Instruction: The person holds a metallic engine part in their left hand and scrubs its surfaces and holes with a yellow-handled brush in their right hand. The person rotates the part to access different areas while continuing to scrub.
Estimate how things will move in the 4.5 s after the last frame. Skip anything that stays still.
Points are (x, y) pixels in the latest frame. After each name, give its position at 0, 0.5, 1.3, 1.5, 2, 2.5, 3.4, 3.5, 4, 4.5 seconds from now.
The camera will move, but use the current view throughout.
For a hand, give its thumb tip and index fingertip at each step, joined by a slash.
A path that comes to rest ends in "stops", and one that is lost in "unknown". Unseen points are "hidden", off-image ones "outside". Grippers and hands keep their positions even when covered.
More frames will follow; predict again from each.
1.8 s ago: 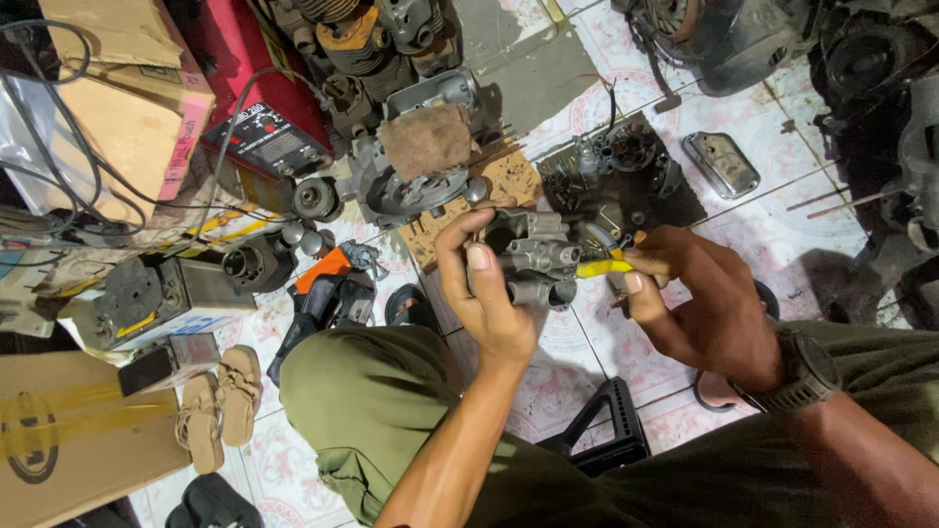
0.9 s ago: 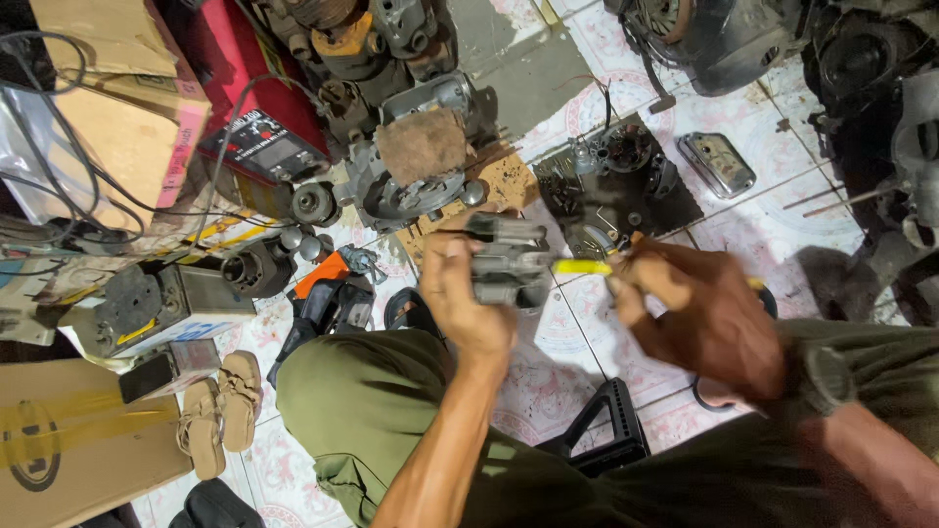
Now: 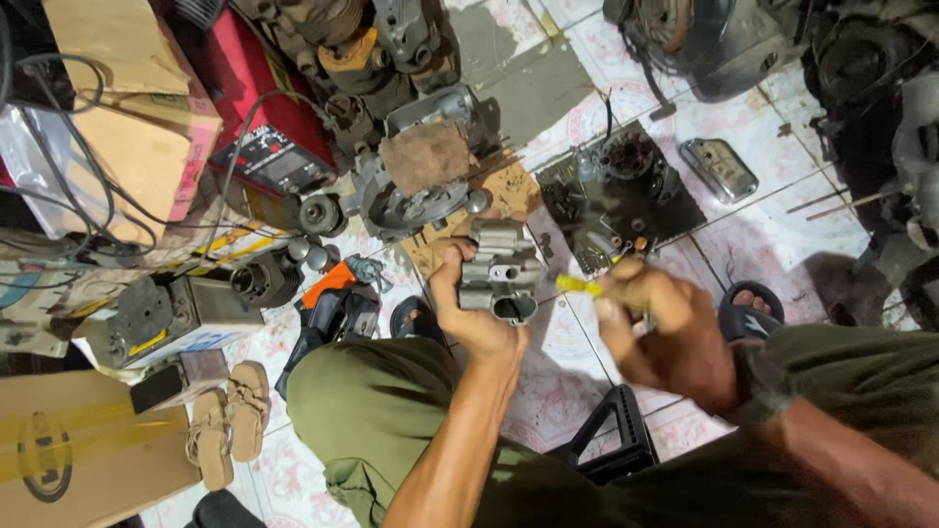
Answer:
grey metal carburetor body: (499, 274) (500, 270) (497, 268) (492, 265) (495, 267) (492, 265) (507, 261) (499, 264) (515, 261) (507, 268)
yellow-handled brush: (616, 296) (595, 303) (591, 296) (602, 295) (591, 302) (622, 267) (606, 265) (616, 257) (622, 270) (646, 265)
left hand: (455, 256)/(468, 272) (455, 263)/(474, 272) (461, 262)/(474, 273) (457, 258)/(468, 272) (450, 261)/(470, 270) (452, 261)/(464, 270) (472, 254)/(485, 265) (467, 254)/(482, 262) (483, 255)/(495, 267) (462, 260)/(474, 268)
right hand: (602, 309)/(602, 307) (578, 308)/(581, 306) (573, 305)/(576, 300) (592, 302)/(593, 298) (579, 309)/(577, 300) (605, 280)/(606, 268) (600, 289)/(597, 291) (610, 278)/(611, 283) (612, 290)/(603, 290) (628, 283)/(634, 290)

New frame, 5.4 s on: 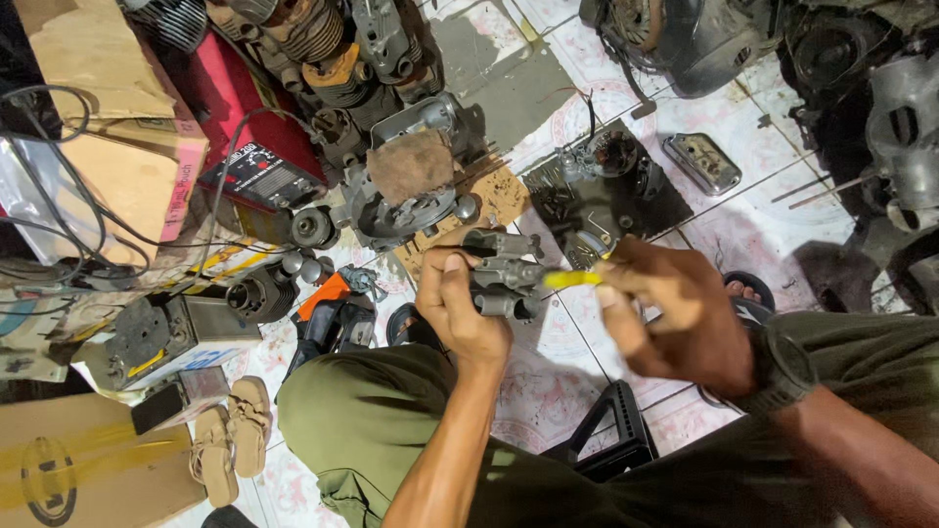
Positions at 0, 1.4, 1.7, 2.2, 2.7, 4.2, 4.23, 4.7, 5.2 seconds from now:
grey metal carburetor body: (503, 274) (506, 283) (503, 293) (498, 299) (512, 314) (504, 299) (505, 298) (507, 283) (506, 288)
yellow-handled brush: (621, 276) (652, 259) (652, 263) (623, 270) (609, 281) (643, 273) (642, 278) (609, 285) (607, 292)
left hand: (450, 265)/(474, 283) (463, 289)/(484, 292) (467, 302)/(485, 294) (461, 306)/(479, 291) (492, 313)/(499, 296) (460, 282)/(479, 254) (461, 280)/(482, 253) (461, 266)/(485, 242) (456, 272)/(480, 246)
right hand: (609, 300)/(593, 297) (639, 277)/(647, 261) (646, 287)/(642, 262) (627, 299)/(617, 271) (615, 309)/(597, 297) (626, 290)/(622, 279) (622, 293)/(618, 282) (601, 298)/(592, 297) (595, 304)/(586, 304)

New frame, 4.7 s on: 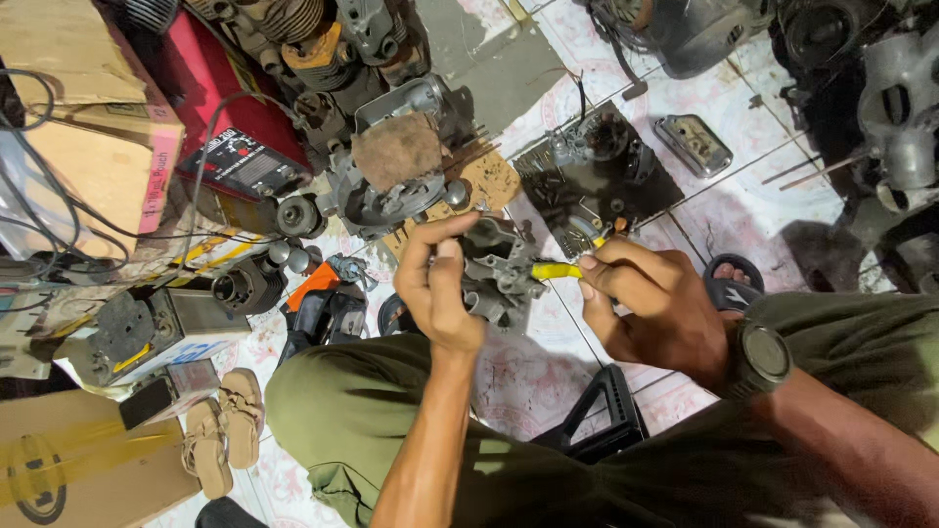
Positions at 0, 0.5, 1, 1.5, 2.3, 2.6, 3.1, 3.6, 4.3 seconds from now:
grey metal carburetor body: (497, 271) (496, 277) (498, 279) (497, 277) (497, 283) (495, 282) (498, 282) (508, 276) (519, 267)
yellow-handled brush: (602, 273) (600, 281) (595, 279) (598, 274) (646, 254) (617, 266) (599, 278) (626, 258) (622, 259)
left hand: (450, 255)/(474, 230) (444, 261)/(469, 234) (450, 267)/(471, 243) (442, 266)/(466, 243) (458, 253)/(495, 234) (457, 250)/(496, 233) (397, 254)/(485, 226) (570, 339)/(475, 228) (571, 303)/(508, 217)
right hand: (593, 286)/(584, 285) (587, 292)/(578, 292) (583, 288)/(575, 293) (580, 282)/(577, 290) (627, 267)/(635, 248) (609, 288)/(613, 254) (591, 288)/(586, 273) (624, 281)/(628, 260) (596, 283)/(595, 274)

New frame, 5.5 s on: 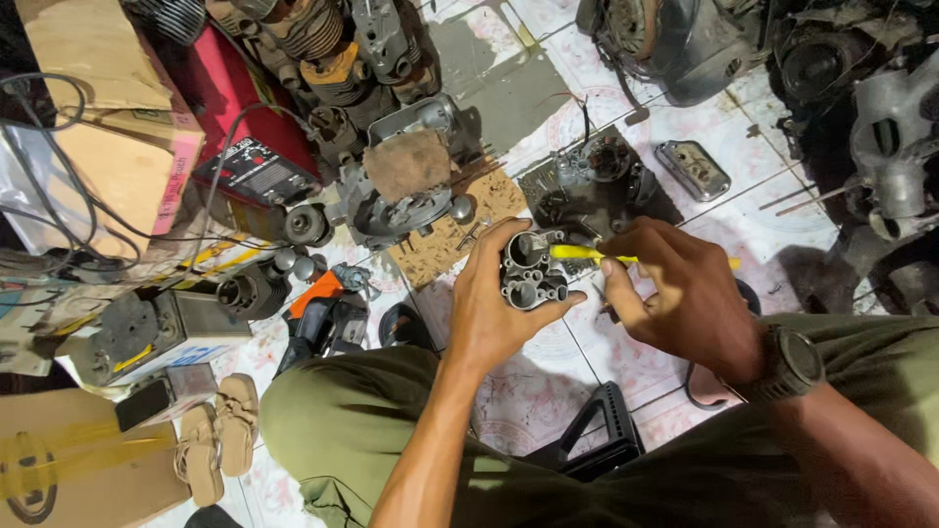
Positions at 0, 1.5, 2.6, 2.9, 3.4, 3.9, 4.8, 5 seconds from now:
grey metal carburetor body: (534, 268) (574, 307) (586, 288) (582, 314) (553, 291) (539, 270) (538, 258) (544, 254)
yellow-handled brush: (631, 258) (567, 263) (578, 221) (578, 221) (623, 196) (639, 244) (645, 240) (628, 260)
left hand: (577, 308)/(525, 229) (601, 365)/(592, 262) (617, 347)/(603, 255) (611, 379)/(604, 276) (588, 347)/(568, 255) (577, 314)/(530, 226) (579, 284)/(522, 219) (558, 285)/(522, 219)

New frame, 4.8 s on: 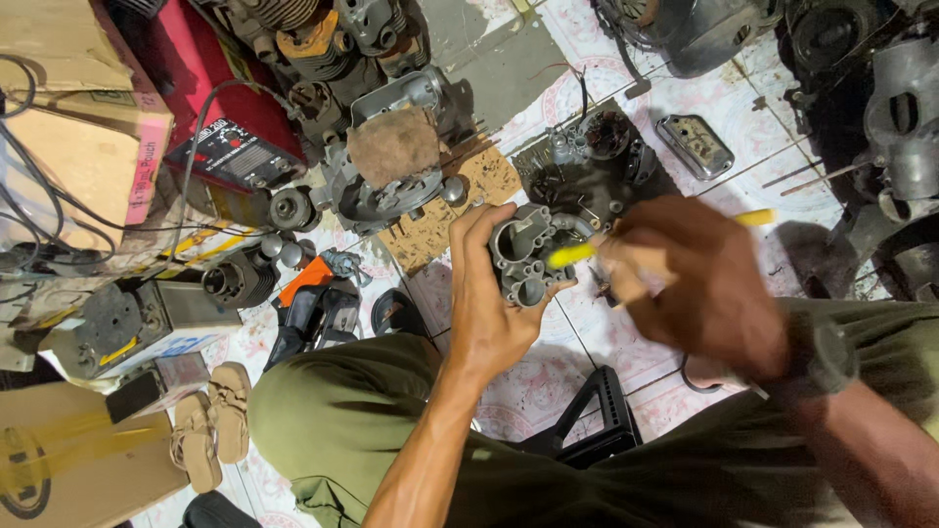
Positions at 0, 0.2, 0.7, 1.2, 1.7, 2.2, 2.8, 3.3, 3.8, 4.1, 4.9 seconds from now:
yellow-handled brush: (648, 239) (629, 262) (646, 245) (663, 232) (652, 246) (640, 260) (651, 257) (645, 260) (635, 260) (651, 253) (692, 234)
left hand: (575, 284)/(513, 212) (552, 284)/(514, 213) (568, 284)/(514, 212) (528, 300)/(519, 216) (573, 286)/(516, 214) (578, 285)/(515, 212) (531, 293)/(501, 210) (562, 274)/(501, 209) (562, 273)/(494, 209) (567, 277)/(499, 210) (565, 282)/(486, 211)
right hand: (607, 265)/(603, 258) (600, 281)/(595, 282) (610, 264)/(610, 266) (621, 270)/(621, 276) (606, 270)/(604, 259) (606, 283)/(598, 275) (618, 280)/(615, 283) (613, 275)/(613, 281) (604, 282)/(603, 272) (612, 276)/(625, 288) (662, 262)/(655, 240)

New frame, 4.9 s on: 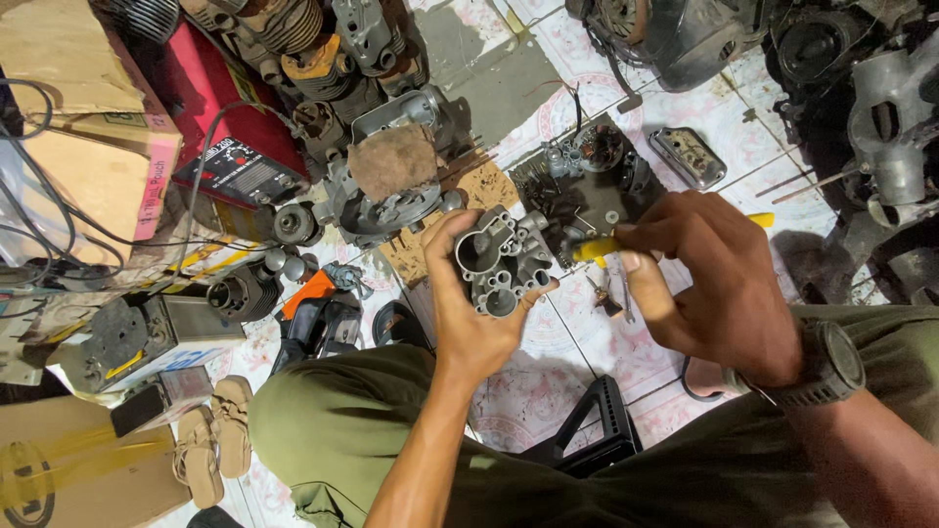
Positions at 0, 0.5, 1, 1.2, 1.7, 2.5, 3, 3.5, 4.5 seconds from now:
grey metal carburetor body: (502, 263) (518, 258) (522, 259) (529, 263) (541, 267) (546, 268) (548, 272) (549, 272) (541, 267)
yellow-handled brush: (660, 238) (635, 254) (643, 238) (628, 264) (658, 236) (657, 234) (640, 248) (626, 263) (669, 239)
left hand: (547, 287)/(471, 221) (542, 286)/(500, 220) (551, 291)/(509, 219) (551, 293)/(514, 218) (552, 304)/(522, 206) (562, 312)/(532, 211) (556, 315)/(539, 212) (564, 310)/(538, 212) (570, 301)/(529, 210)
right hand: (635, 266)/(630, 245) (590, 284)/(586, 273) (596, 271)/(599, 283) (589, 286)/(589, 289) (602, 275)/(603, 279) (604, 276)/(604, 281) (595, 282)/(595, 285) (592, 294)/(590, 288) (616, 270)/(618, 276)

